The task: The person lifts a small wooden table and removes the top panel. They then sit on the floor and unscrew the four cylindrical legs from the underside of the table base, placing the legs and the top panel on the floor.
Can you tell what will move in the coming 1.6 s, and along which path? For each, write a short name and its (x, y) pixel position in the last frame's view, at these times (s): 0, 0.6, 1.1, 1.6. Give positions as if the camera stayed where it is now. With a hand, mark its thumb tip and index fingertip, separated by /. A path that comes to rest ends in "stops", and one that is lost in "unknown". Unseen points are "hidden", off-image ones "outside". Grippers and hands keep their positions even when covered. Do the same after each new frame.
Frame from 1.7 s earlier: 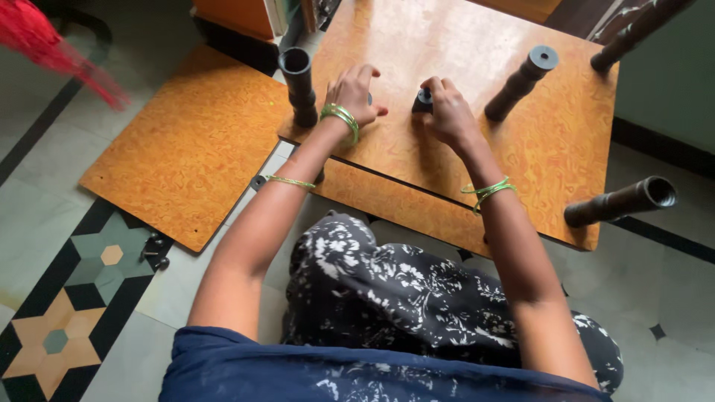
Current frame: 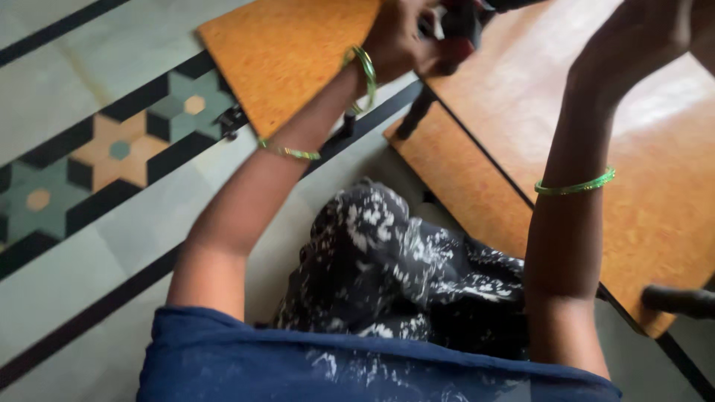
black cylindrical table leg: (429, 25) (300, 139) (313, 164) (314, 161)
black cylindrical table leg: hidden (343, 93) (353, 128) (346, 116)
left hand: (458, 51)/(452, 15) (311, 148)/(302, 133) (314, 170)/(310, 156) (314, 167)/(306, 147)

